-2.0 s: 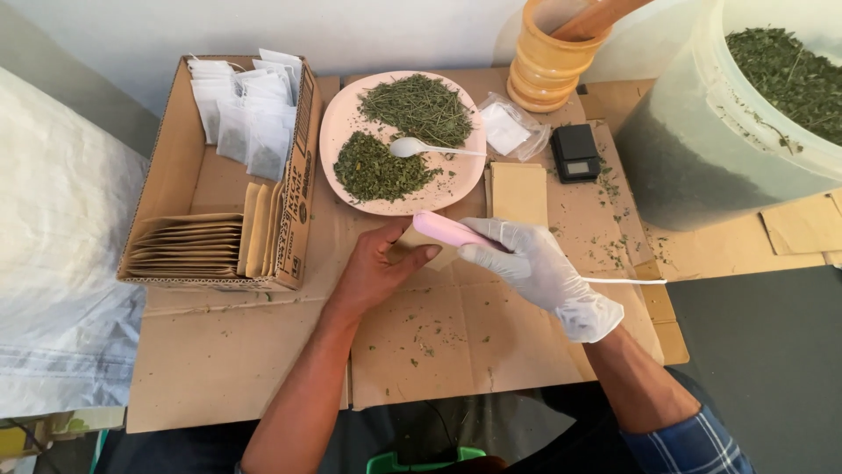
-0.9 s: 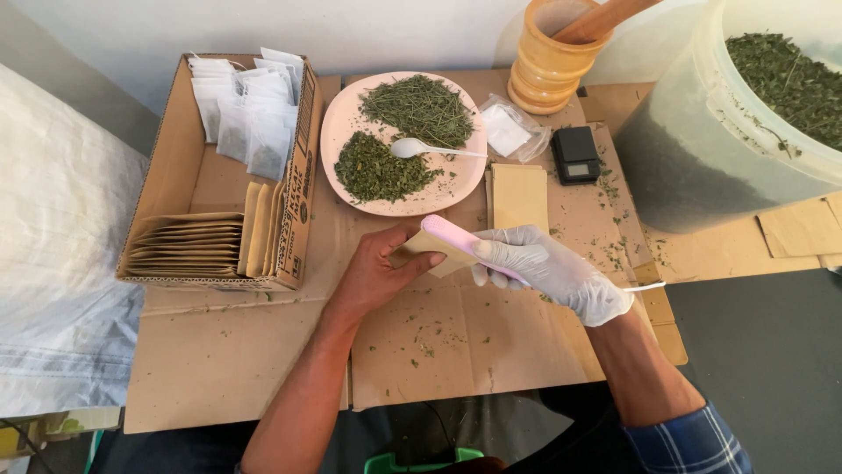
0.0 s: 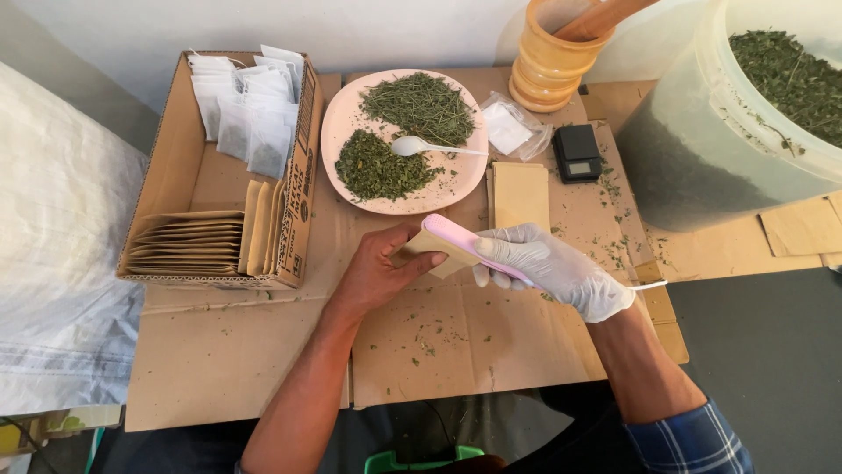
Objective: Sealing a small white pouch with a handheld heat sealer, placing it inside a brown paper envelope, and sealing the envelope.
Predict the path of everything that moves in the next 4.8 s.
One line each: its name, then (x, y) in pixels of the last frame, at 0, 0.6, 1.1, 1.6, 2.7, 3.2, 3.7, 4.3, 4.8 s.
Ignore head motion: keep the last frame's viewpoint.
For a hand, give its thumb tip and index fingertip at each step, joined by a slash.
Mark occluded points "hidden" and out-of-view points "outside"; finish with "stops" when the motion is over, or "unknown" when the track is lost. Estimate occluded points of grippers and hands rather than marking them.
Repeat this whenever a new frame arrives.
pink handheld heat sealer: (485, 254) (483, 253) (482, 247) (485, 234) (486, 234) (483, 232) (484, 232) (501, 230) (611, 219)
brown paper envelope: (439, 252) (440, 251) (441, 251) (440, 258) (437, 258) (437, 257) (436, 253) (437, 241) (423, 224)
left hand: (444, 257)/(446, 238) (444, 258)/(445, 237) (444, 255)/(445, 234) (425, 239)/(442, 240) (414, 229)/(436, 241) (414, 229)/(432, 250) (414, 228)/(438, 235) (410, 223)/(431, 240) (390, 208)/(408, 223)
right hand: (470, 241)/(455, 247) (472, 241)/(457, 243) (468, 239)/(457, 236) (466, 235)/(464, 220) (464, 240)/(473, 214) (464, 241)/(470, 209) (466, 239)/(470, 209) (486, 242)/(495, 195) (583, 227)/(614, 191)

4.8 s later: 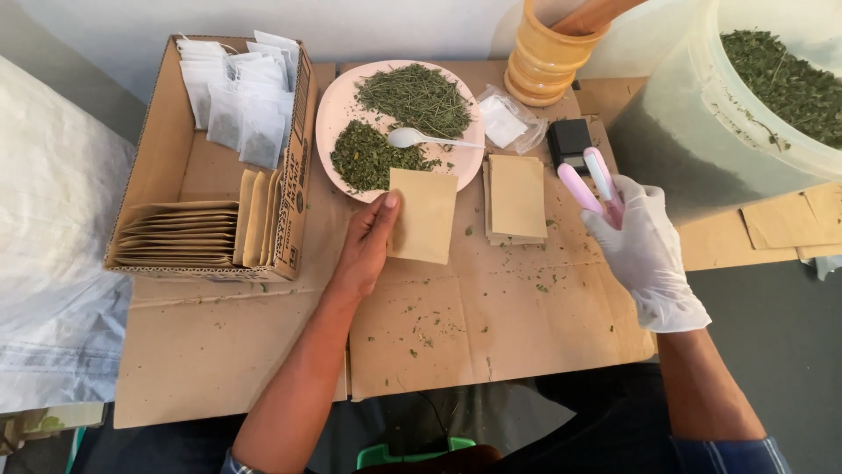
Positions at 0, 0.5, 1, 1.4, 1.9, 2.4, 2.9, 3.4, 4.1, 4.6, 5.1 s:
pink handheld heat sealer: (606, 211) (606, 235) (599, 232) (595, 241) stops
brown paper envelope: (421, 216) (417, 209) (411, 208) (429, 201) (412, 211) (156, 172) (203, 189) (221, 197) (245, 192) (250, 187) (237, 214)
left hand: (388, 199)/(405, 214) (381, 200)/(397, 191) (381, 199)/(393, 181) (390, 198)/(416, 202) (373, 209)/(402, 222) (128, 136)/(81, 183) (185, 157)/(181, 179) (202, 165)/(180, 117) (239, 185)/(221, 140) (281, 195)/(233, 158) (293, 204)/(241, 166)
right hand: (579, 219)/(608, 183) (578, 238)/(609, 208) (572, 220)/(611, 236) (487, 223)/(477, 201) (469, 201)/(458, 199) (495, 229)/(477, 227) (492, 233)/(477, 233) (490, 236)/(474, 234) (490, 239)/(471, 239) (477, 241)/(470, 231) (473, 240)/(466, 233)

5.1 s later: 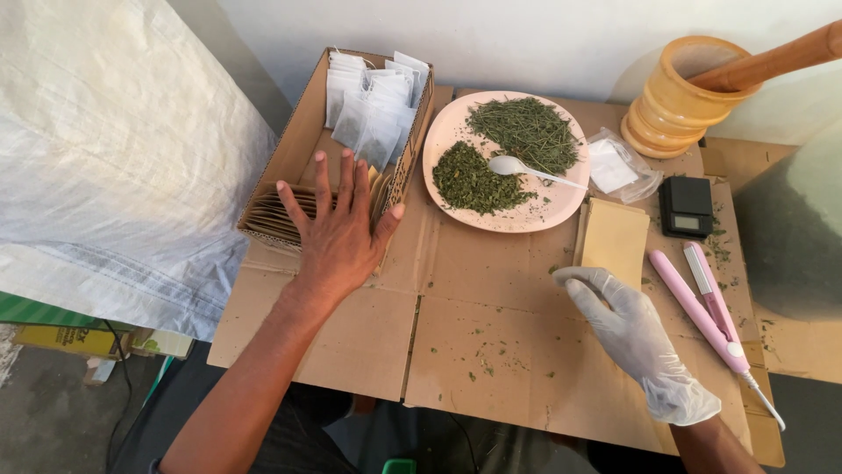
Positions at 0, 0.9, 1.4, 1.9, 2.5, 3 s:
left hand: (400, 206)/(362, 165) (495, 266)/(498, 205) (498, 267)/(507, 252) (482, 268)/(497, 259) (354, 124)/(350, 121) (403, 150)/(379, 138)
right hand: (562, 277)/(555, 269) (516, 291)/(512, 271) (505, 275)/(506, 263) stops

